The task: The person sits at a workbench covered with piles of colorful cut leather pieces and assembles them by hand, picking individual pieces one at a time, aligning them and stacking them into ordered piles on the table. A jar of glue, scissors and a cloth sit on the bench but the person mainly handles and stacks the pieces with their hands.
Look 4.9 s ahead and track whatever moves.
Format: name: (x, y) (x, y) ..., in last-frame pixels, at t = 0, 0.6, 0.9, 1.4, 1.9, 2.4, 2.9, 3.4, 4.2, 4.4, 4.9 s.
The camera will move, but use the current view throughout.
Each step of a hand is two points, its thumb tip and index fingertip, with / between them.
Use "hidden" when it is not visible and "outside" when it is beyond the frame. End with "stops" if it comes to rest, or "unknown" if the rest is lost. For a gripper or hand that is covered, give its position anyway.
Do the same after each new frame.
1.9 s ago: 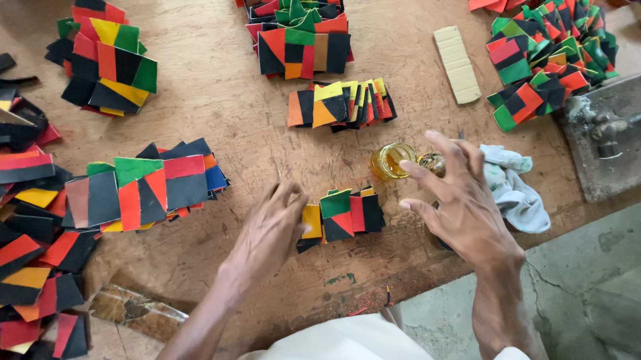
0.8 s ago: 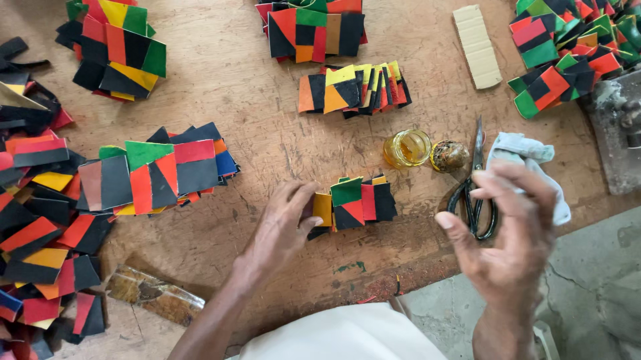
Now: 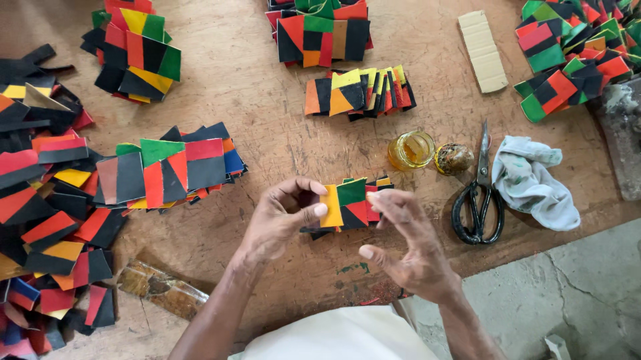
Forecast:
yellow and maroon leather piece: (327, 206) (340, 207) (335, 191) (328, 172) (342, 91) stops
red and black leather patchwork with green square: (357, 204) (357, 204) (357, 204) (357, 204) (357, 204) (357, 204) (368, 208) (352, 188) (349, 186) (343, 176) (340, 175)
left hand: (322, 205)/(322, 192) (337, 211)/(337, 187) (335, 196)/(333, 173) (328, 176)/(323, 154) (343, 101)/(346, 95) (356, 180)/(362, 153) (353, 209)/(368, 188) (353, 197)/(345, 171) (348, 187)/(337, 154) (346, 181)/(336, 161) (349, 191)/(339, 150)
right hand: (361, 253)/(372, 197) (353, 251)/(365, 199) (351, 265)/(356, 219) (350, 266)/(356, 219) (407, 251)/(418, 214) (429, 210)/(434, 165) (412, 182)/(411, 155) (489, 196)/(556, 153) (359, 231)/(384, 165) (367, 231)/(376, 192) (365, 226)/(371, 188)

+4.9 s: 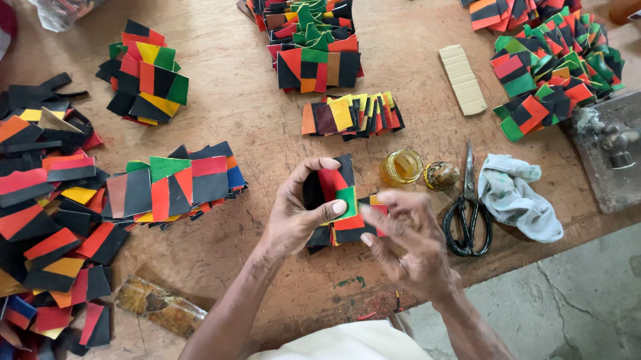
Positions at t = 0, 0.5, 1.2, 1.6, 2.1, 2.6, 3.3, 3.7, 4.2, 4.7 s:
red and black leather patchwork with green square: (335, 187) (342, 193) (344, 193) (323, 176) (349, 202) (336, 170) (328, 111) (319, 115) stops
yellow and black leather piece: (319, 237) (319, 237) (319, 237) (319, 237) (319, 237) (319, 237) (319, 237) (319, 237) (321, 221) (318, 210)
left hand: (345, 205)/(335, 168) (352, 215)/(345, 164) (352, 215)/(345, 162) (340, 188)/(315, 139) (341, 197)/(332, 187) (327, 185)/(336, 166) (314, 137)/(334, 115) (310, 209)/(326, 183) (314, 241)/(315, 230) (320, 225)/(315, 212)
right hand: (360, 239)/(365, 201) (354, 226)/(364, 182) (358, 226)/(366, 180) (354, 257)/(379, 198) (375, 221)/(398, 171) (391, 204)/(426, 156) (443, 229)/(477, 189) (415, 224)/(418, 182) (410, 197)/(408, 173) (466, 202)/(521, 166)

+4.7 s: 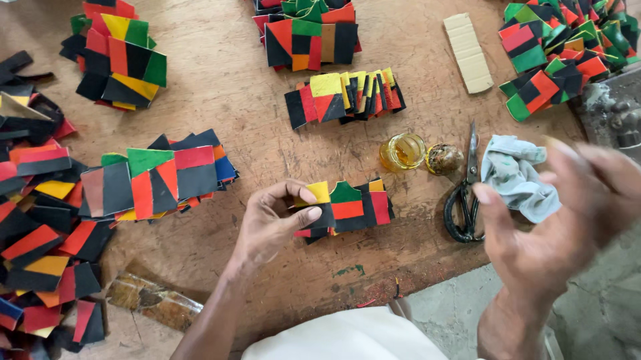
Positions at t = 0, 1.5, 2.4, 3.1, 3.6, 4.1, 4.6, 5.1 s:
yellow and black leather piece: (314, 204) (349, 209) (326, 93) (321, 96) stops
orange, black and red leather patchwork with green tip: (356, 208) (356, 208) (356, 208) (365, 208) (363, 208) (336, 182) (346, 190) (335, 178)
left hand: (317, 213)/(311, 199) (343, 212)/(346, 189) (318, 109)/(331, 100) (343, 210)/(355, 188) (358, 212)/(357, 197) (332, 182)/(309, 126) (342, 198)/(339, 160) (337, 186)/(330, 148)
right hand: (472, 191)/(534, 153) (353, 230)/(365, 174) (399, 247)/(406, 206) (404, 183)/(402, 155) (443, 188)/(451, 155) (366, 242)/(385, 177) (354, 237)/(377, 176) (353, 238)/(356, 205)

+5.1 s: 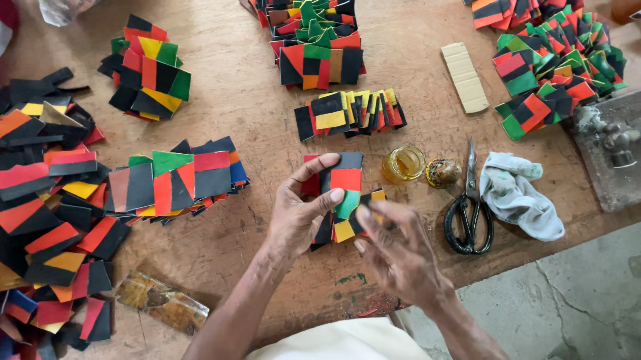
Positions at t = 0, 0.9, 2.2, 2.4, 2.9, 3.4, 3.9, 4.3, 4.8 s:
orange, black and red leather patchwork with green tip: (340, 182) (353, 188) (326, 104) (326, 105) (315, 103) stops
red and black leather piece: (322, 231) (322, 231) (322, 231) (322, 231) (322, 231) (313, 226) (324, 207) (339, 202) (337, 197)
glass glue jar: (404, 165) (404, 165) (404, 165) (405, 167) (381, 161) stops
left hand: (342, 194)/(336, 159) (347, 203)/(341, 167) (300, 128)/(318, 119) (301, 146)/(318, 122) (315, 241)/(309, 209) (313, 241)/(314, 223) (325, 218)/(323, 202) (334, 211)/(337, 189) (334, 205)/(336, 182)
right hand: (356, 246)/(359, 211) (355, 225)/(373, 166) (411, 236)/(445, 183) (399, 198)/(453, 137) (373, 192)/(416, 114) (387, 191)/(391, 176) (402, 213)/(390, 176) (365, 255)/(378, 190) (351, 253)/(353, 211)

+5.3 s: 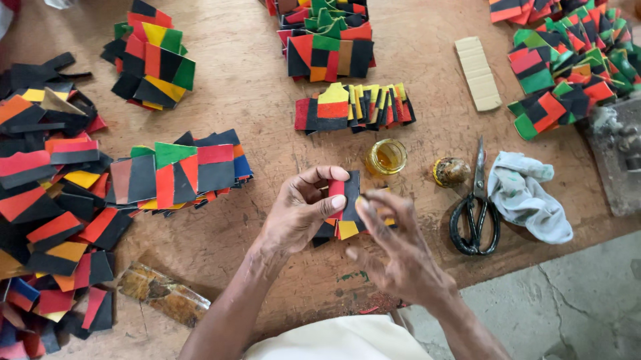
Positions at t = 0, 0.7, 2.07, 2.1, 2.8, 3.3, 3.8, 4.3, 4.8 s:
red and black leather piece: (344, 196) (330, 112) stops
yellow and black leather patchwork with green tip: (356, 224) (356, 224) (367, 212) (367, 213) (335, 182) (331, 180) (328, 173) (329, 175) (372, 227)
left hand: (340, 202)/(343, 177) (326, 120)/(332, 113) (357, 221)/(356, 210) (357, 222)/(354, 209) (342, 195)/(340, 170) (340, 187)/(336, 165) (341, 180)/(336, 163) (337, 185)/(333, 170) (333, 249)/(339, 233)
right hand: (347, 256)/(358, 205) (386, 257)/(390, 220) (421, 201)/(425, 164) (426, 199)/(433, 159) (360, 238)/(377, 180) (354, 223)/(369, 182) (348, 244)/(349, 218) (357, 225)/(425, 145) (389, 230)/(421, 160)

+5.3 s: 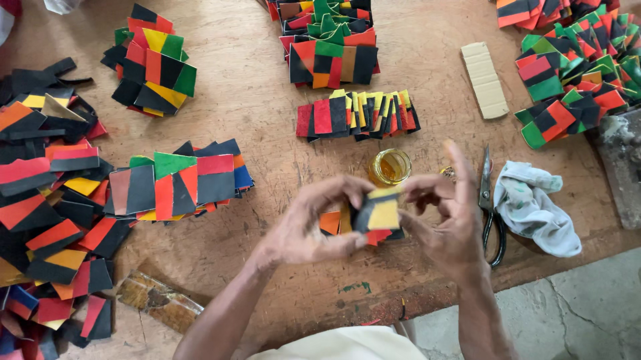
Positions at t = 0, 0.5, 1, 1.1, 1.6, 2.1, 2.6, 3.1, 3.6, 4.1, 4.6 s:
yellow and black leather patchwork with green tip: (375, 210) (326, 118) (316, 118) (316, 118) (316, 118) (316, 118) (316, 118) (316, 118) (316, 118) (316, 118) hidden
orange and black leather piece: (330, 222) (330, 222) (330, 222) (330, 222) (329, 227) (317, 223) (327, 214) (334, 224) (344, 224) (326, 159) (321, 113)
left hand: (356, 243)/(359, 209) (314, 140)/(317, 118) (337, 220)/(335, 199) (334, 236)/(335, 211) (327, 239)/(326, 222) (317, 224)/(317, 219) (330, 219)/(329, 199) (337, 228)/(340, 205) (342, 229)/(344, 205) (326, 164)/(321, 156) (312, 136)/(325, 124)
right hand: (399, 211)/(449, 146) (419, 242)/(462, 182) (406, 219)/(405, 174) (403, 213)/(398, 172) (398, 198)/(395, 171) (434, 211)/(443, 174) (355, 271)/(360, 211) (351, 255)/(359, 205) (354, 254)/(363, 197) (368, 278)/(366, 239) (415, 248)/(427, 210)

